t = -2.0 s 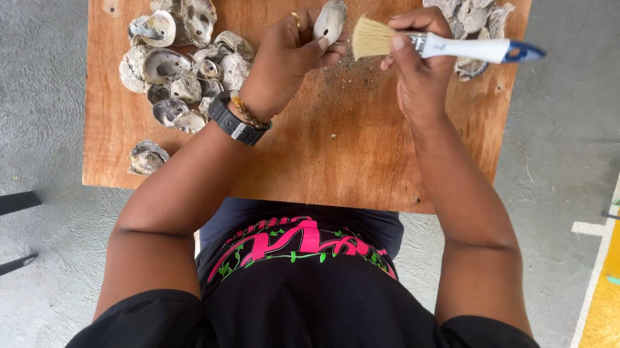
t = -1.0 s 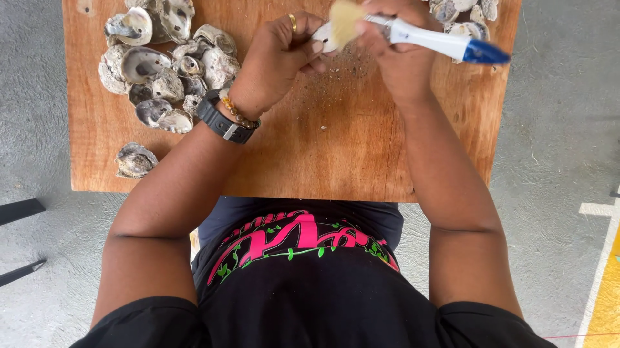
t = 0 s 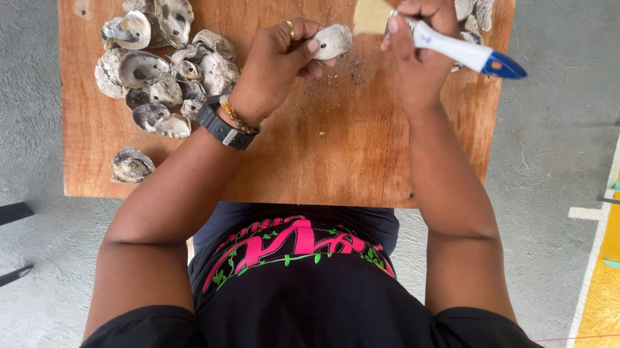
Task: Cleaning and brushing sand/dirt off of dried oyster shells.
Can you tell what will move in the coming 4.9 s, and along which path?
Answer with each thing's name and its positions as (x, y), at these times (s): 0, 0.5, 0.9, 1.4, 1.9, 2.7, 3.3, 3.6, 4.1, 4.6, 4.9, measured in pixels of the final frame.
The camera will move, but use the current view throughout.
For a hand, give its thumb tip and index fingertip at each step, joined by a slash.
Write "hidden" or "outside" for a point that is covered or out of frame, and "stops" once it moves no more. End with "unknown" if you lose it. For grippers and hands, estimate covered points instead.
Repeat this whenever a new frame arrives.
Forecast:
white and blue paintbrush: (440, 43) (436, 48) (449, 37) (412, 54) (429, 58) (417, 51) (406, 63) (449, 61) (478, 25) (443, 63) (407, 75)
smooth white oval oyster shell: (331, 42) (331, 45) (334, 35) (334, 30) (324, 27) (332, 27) (361, 27) outside hidden hidden hidden
rough gray oyster shell: (132, 165) (132, 165) (132, 165) (132, 165) (132, 165) (132, 165) (132, 165) (128, 155) (181, 101) (330, 29) (329, 37)
left hand: (315, 40)/(329, 35) (317, 41)/(331, 35) (321, 42)/(335, 33) (322, 46)/(321, 47) (321, 36)/(320, 33) (318, 24)/(325, 23) (168, 110)/(118, 44) (155, 172)/(113, 132) (215, 108)/(180, 84) (323, 17)/(327, 7) (315, 27)/(324, 22)
right hand: (390, 15)/(395, 12) (388, 25)/(398, 15) (406, 8)/(413, 7) (374, 23)/(385, 27) (393, 23)/(397, 24) (375, 21)/(380, 11) (362, 45)/(374, 34) outside (462, 11)/outside (398, 32)/(416, 15) (370, 42)/(386, 42)

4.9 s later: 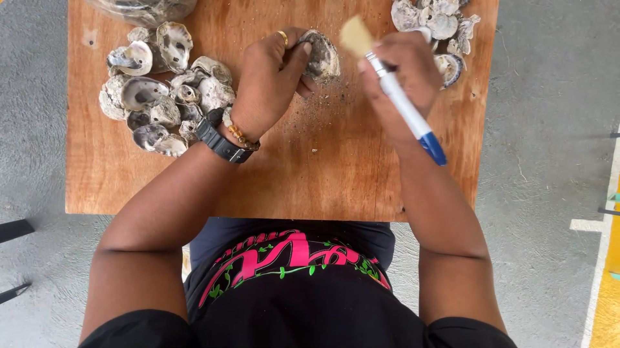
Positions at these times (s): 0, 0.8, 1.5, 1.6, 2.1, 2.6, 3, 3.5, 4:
white and blue paintbrush: (392, 89) (412, 92) (420, 96) (439, 81) (390, 94) (387, 98) (408, 83) (422, 80) (426, 67)
rough gray oyster shell: (319, 56) (335, 54) (333, 53) (327, 48) (320, 65) (329, 63) (354, 45) (356, 43) (320, 47)
left hand: (307, 47)/(315, 43) (325, 76)/(332, 24) (322, 73)/(334, 22) (321, 69)/(329, 21) (319, 61)/(327, 48) (316, 69)/(333, 54) (306, 63)/(322, 43) (292, 52)/(329, 31) (314, 53)/(312, 56)
right hand: (357, 60)/(371, 60) (363, 69)/(364, 71) (373, 74)/(375, 74) (399, 64)/(397, 56) (339, 66)/(349, 66) (352, 61)/(361, 67) (377, 45)/(384, 54) (379, 43)/(383, 47) (386, 43)/(392, 39)

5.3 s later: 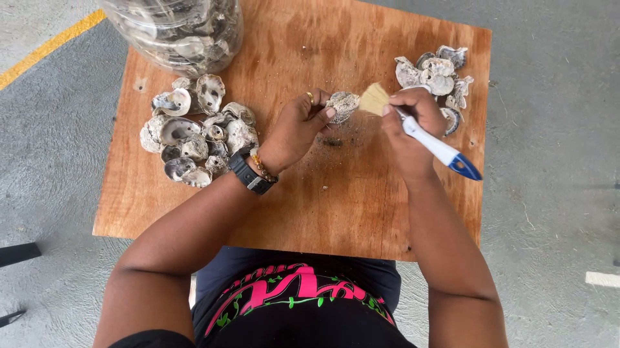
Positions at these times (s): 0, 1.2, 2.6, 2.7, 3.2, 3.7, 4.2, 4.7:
rough gray oyster shell: (342, 106) (342, 107) (337, 105) (335, 101) (333, 106) (332, 97) (341, 111) (339, 115)
left hand: (334, 111)/(336, 110) (336, 111)/(337, 111) (329, 108)/(333, 108) (326, 104)/(330, 104) (313, 88)/(329, 102) (328, 110)/(332, 105) stops
right hand: (382, 108)/(388, 106) (375, 115)/(380, 112) (364, 109)/(374, 107) (372, 103)/(383, 101) (379, 103)/(388, 94) (363, 116)/(372, 108) (379, 100)/(387, 99) (382, 104)/(393, 100)

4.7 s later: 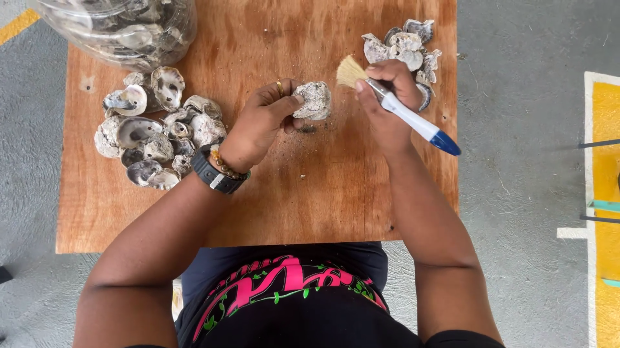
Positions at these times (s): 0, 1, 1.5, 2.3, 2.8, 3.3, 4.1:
white and blue paintbrush: (398, 108) (409, 112) (405, 109) (409, 104) (405, 109) (390, 122) (396, 117)
rough gray oyster shell: (311, 101) (306, 96) (306, 95) (305, 91) (306, 90) (307, 92) (303, 87)
left hand: (300, 99)/(309, 99) (295, 93)/(304, 85) (295, 93)/(304, 83) (292, 92)/(302, 80) (294, 91)/(297, 87) stops
right hand: (354, 86)/(364, 81) (355, 96)/(361, 95) (356, 92)/(361, 88) (357, 85)/(364, 83) (353, 90)/(361, 89) (343, 101)/(352, 99) (347, 91)/(356, 92)

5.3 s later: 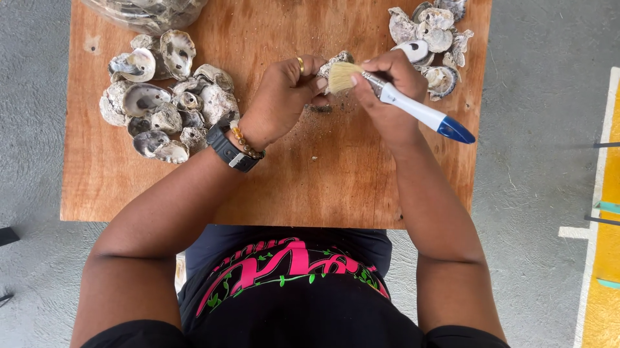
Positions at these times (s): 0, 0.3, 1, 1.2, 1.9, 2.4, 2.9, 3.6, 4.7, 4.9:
white and blue paintbrush: (399, 100) (425, 95) (427, 86) (396, 99) (412, 82) (396, 90) (314, 129) (388, 88) (360, 58) (404, 12)
rough gray oyster shell: (334, 68) (330, 67) (328, 68) (331, 63) (307, 37) (302, 40) (300, 37) (296, 32) (272, 2) (263, 3)
left hand: (324, 81)/(336, 73) (318, 73)/(328, 70) (317, 73)/(322, 66) (316, 69)/(322, 61) (293, 44)/(297, 43) (284, 35)/(293, 33) unknown
right hand: (352, 72)/(364, 73) (380, 61)/(388, 63) (377, 57)/(383, 60) (347, 76)/(356, 75) (353, 78)/(360, 73) (342, 94)/(351, 80) (291, 150)/(294, 140) (358, 114)/(361, 103) (327, 85)/(332, 75) (351, 19)/(361, 5)

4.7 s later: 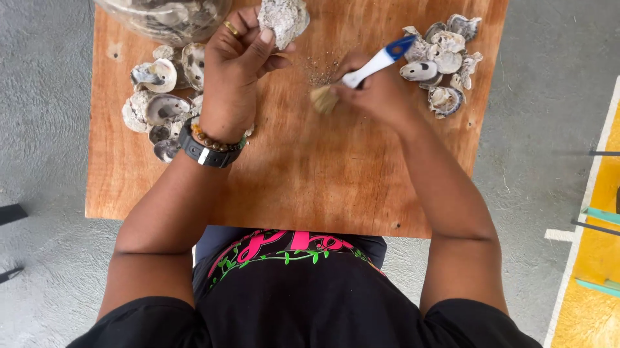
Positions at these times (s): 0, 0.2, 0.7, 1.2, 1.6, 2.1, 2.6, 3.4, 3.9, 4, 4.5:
white and blue paintbrush: (364, 72) (409, 34) (337, 67) (286, 61) (391, 15) (383, 49) (362, 67) (418, 103) (425, 112) (417, 112) (435, 104)
rough gray oyster shell: (283, 20) (275, 22) (262, 21) (259, 17) (271, 20) (280, 31) (286, 35) (331, 93) (329, 89) (329, 89) (331, 96)
left hand: (266, 32)/(271, 19) (259, 32)/(264, 17) (247, 37)/(252, 17) (243, 34)/(245, 13) (254, 34)/(258, 14) (264, 44)/(269, 27) (270, 48)/(275, 33) (318, 95)/(322, 88) (315, 93)/(321, 88) (316, 94)/(323, 87) (320, 103)/(325, 94)
right hand: (331, 96)/(337, 87) (358, 36)/(368, 24) (317, 63)/(321, 59) (277, 62)/(274, 46) (380, 22)/(381, 15) (377, 48)/(382, 49) (343, 67)/(348, 69) (372, 92)/(378, 85) (380, 97)/(384, 92) (373, 99)/(377, 94) (389, 88)/(393, 85)

